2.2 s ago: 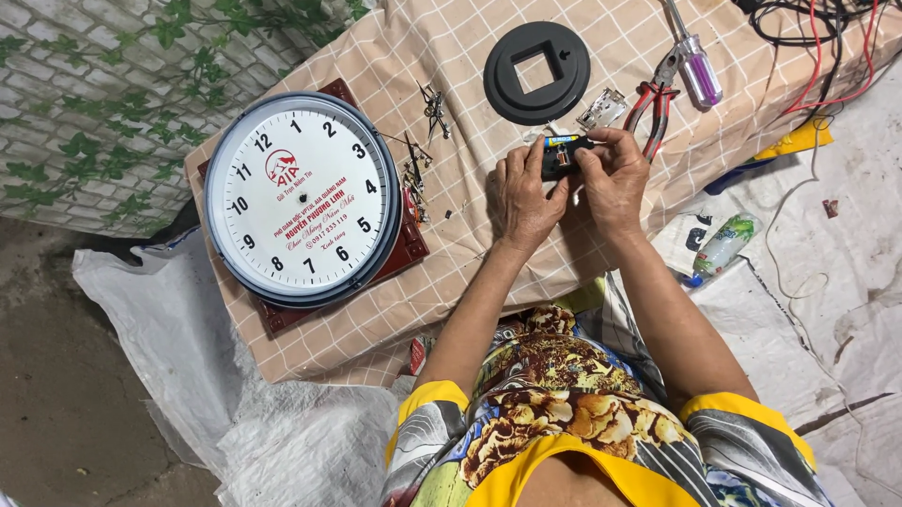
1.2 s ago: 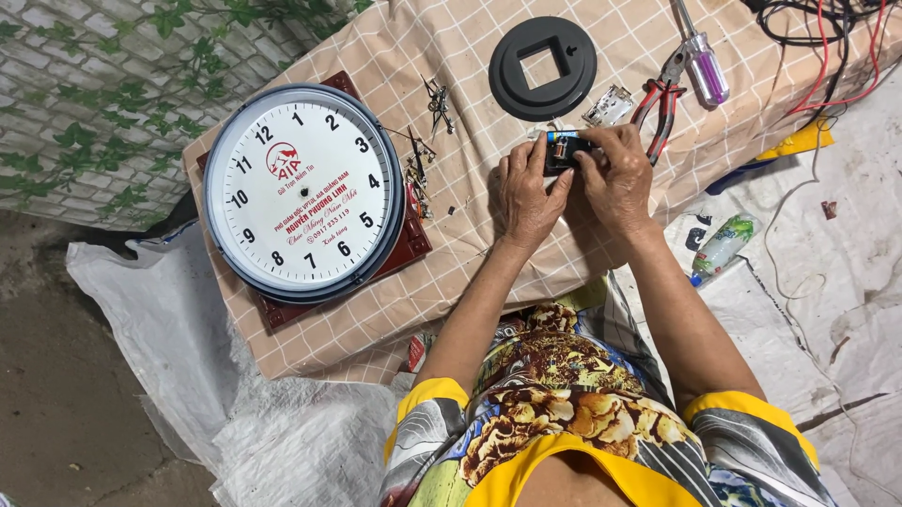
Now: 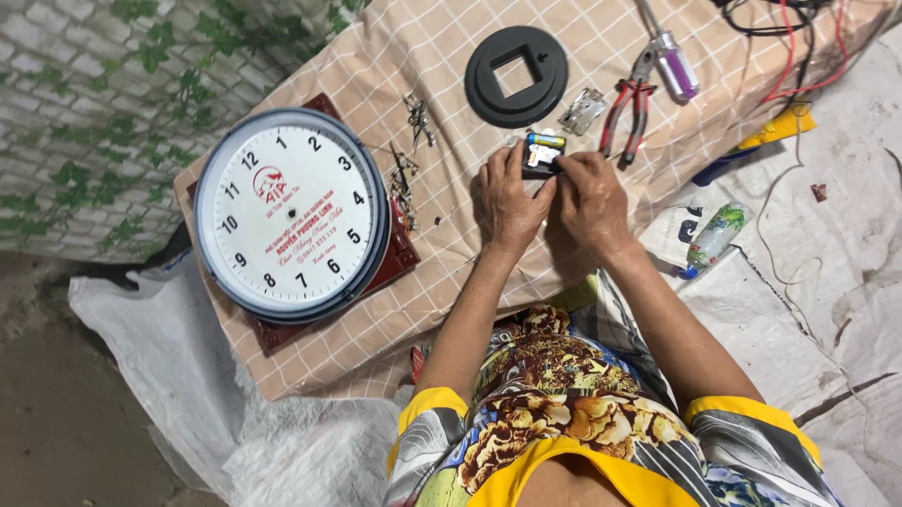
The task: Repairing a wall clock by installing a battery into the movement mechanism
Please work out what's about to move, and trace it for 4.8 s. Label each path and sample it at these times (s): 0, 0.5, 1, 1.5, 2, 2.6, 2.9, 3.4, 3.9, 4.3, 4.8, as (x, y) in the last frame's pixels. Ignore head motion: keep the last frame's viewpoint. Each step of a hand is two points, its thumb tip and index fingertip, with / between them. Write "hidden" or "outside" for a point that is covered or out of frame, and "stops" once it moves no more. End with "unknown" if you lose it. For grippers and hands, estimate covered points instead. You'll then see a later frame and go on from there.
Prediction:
black clock movement with battery: (543, 155) (542, 146) (543, 140) (543, 137) (544, 130) (541, 130) (541, 130) (540, 128) (540, 127) (538, 134) (535, 139)
red multimeter probe: hidden hidden hidden outside outside outside outside outside outside outside (608, 136)
black multimeter probe: hidden hidden hidden hidden hidden hidden hidden hidden hidden outside (621, 146)
left hand: (554, 180)/(522, 139) (554, 175)/(521, 133) (556, 170)/(517, 124) (552, 157)/(514, 125) (551, 151)/(516, 121) (558, 153)/(515, 116) (557, 154)/(514, 119) (554, 150)/(513, 118) (553, 149)/(514, 116) (552, 155)/(513, 121) (552, 165)/(512, 126)
right hand: (564, 180)/(556, 163) (623, 164)/(622, 149) (720, 82)/(719, 68) outside outside outside outside outside unknown

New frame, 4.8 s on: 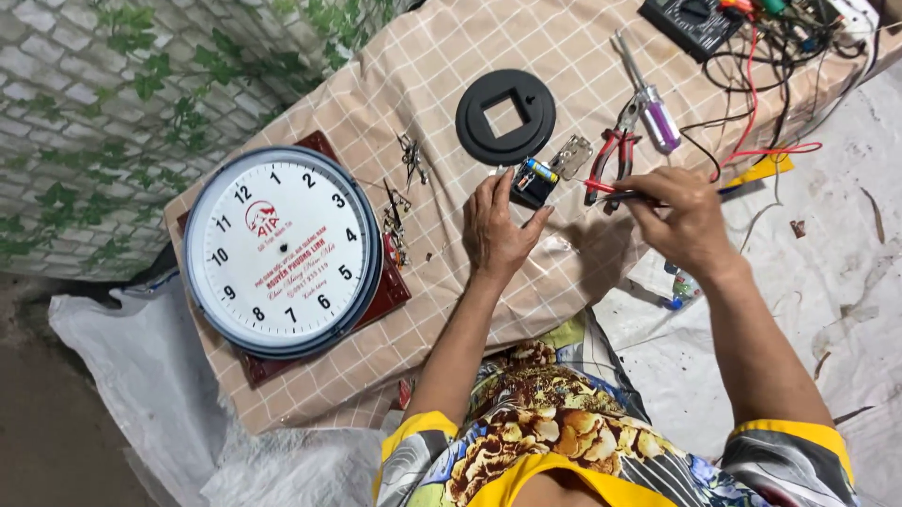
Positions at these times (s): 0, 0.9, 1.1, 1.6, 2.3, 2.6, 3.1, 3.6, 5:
black clock movement with battery: (533, 183) (537, 183) (537, 184) (537, 182) (537, 184) (532, 179) (507, 116) stops
red multimeter probe: (605, 187) (544, 194) (544, 194) (550, 192) (558, 189) (570, 180) (561, 173) (545, 152) (513, 123)
black multimeter probe: (617, 196) (546, 203) (545, 203) (551, 202) (557, 197) (576, 190) (569, 185) (554, 163) (528, 121)
left hand: (549, 208)/(511, 169) (539, 214)/(516, 173) (541, 213)/(519, 173) (544, 210)/(515, 171) (547, 208)/(516, 170) (543, 202)/(509, 169) (521, 131)/(484, 104) (515, 133)/(477, 106) (514, 137)/(480, 106)
right hand: (626, 199)/(618, 186) (564, 210)/(559, 199) (565, 209)/(559, 199) (569, 207)/(561, 198) (577, 205)/(568, 194) (589, 198)/(585, 187) (578, 193)/(572, 177) (563, 171)/(555, 156) (532, 131)/(528, 121)

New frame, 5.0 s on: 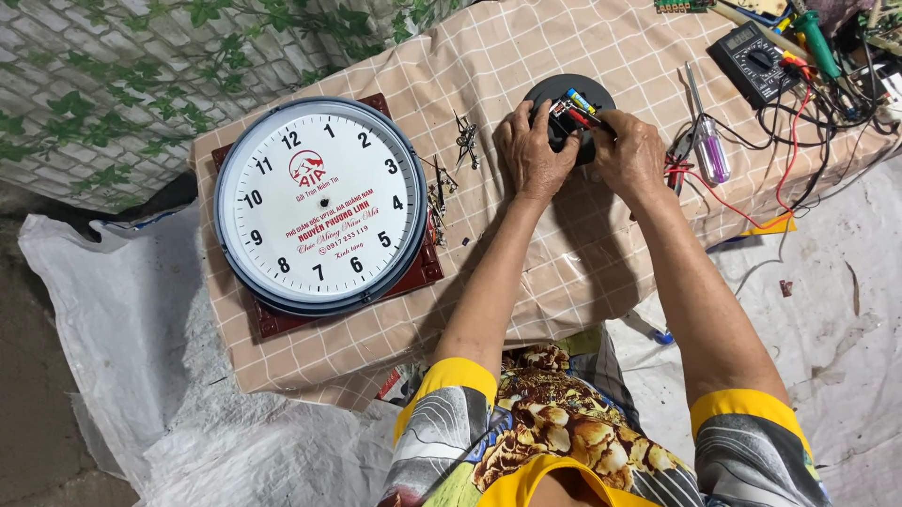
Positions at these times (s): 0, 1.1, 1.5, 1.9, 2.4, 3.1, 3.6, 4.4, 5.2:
red multimeter probe: (582, 120) (578, 120) (581, 115) (592, 102) (607, 85) (601, 85) (646, 131) (595, 145) (537, 136)
black multimeter probe: (595, 121) (591, 121) (593, 117) (607, 117) (585, 125) (579, 121) (607, 161) (572, 158) (595, 127)
left hand: (573, 136)/(548, 98) (571, 136)/(547, 100) (573, 136)/(546, 101) (576, 134)/(548, 99) (571, 134)/(545, 100) (571, 130)/(546, 101) (565, 132)/(540, 89) (573, 161)/(580, 153) (534, 144)/(535, 130)
right hand: (597, 131)/(595, 121) (592, 132)/(591, 124) (593, 129)/(594, 121) (605, 122)/(604, 109) (588, 118)/(594, 116) (580, 117)/(592, 114) (614, 164)/(617, 158) (589, 173)/(583, 162) (606, 140)/(601, 126)

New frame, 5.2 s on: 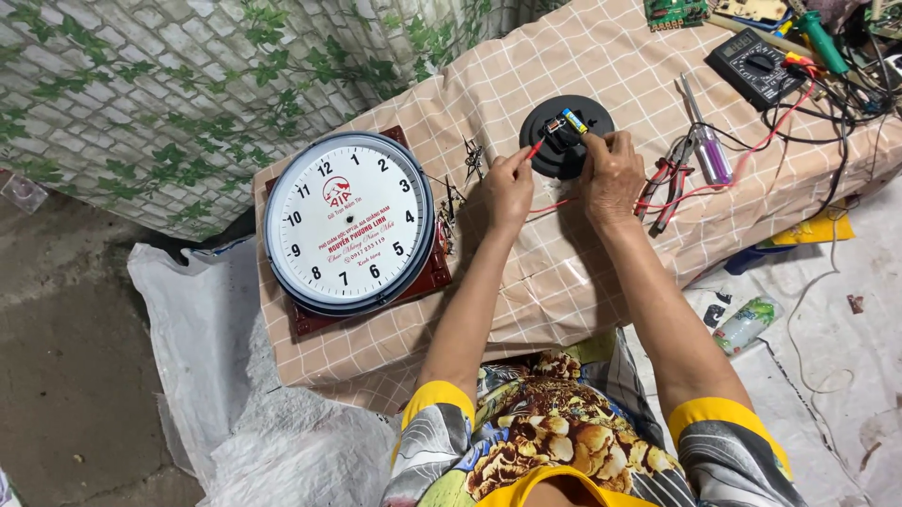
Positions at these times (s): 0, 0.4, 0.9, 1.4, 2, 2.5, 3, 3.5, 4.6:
red multimeter probe: (531, 152) (545, 133) stops
black multimeter probe: (579, 139) (573, 132) (567, 129) stops
left hand: (528, 160)/(530, 147) (538, 141)/(542, 132) (537, 141)/(543, 133) (540, 143)/(545, 133) (545, 148)/(547, 134) (542, 149)/(547, 134) stops
right hand: (592, 150)/(584, 138) (588, 136)/(577, 134) (581, 134)/(574, 136) (579, 135)/(573, 137) (585, 136)/(577, 135) (583, 137)/(575, 136) (582, 134)/(574, 135) (581, 135)/(571, 134) (575, 142)/(569, 134)

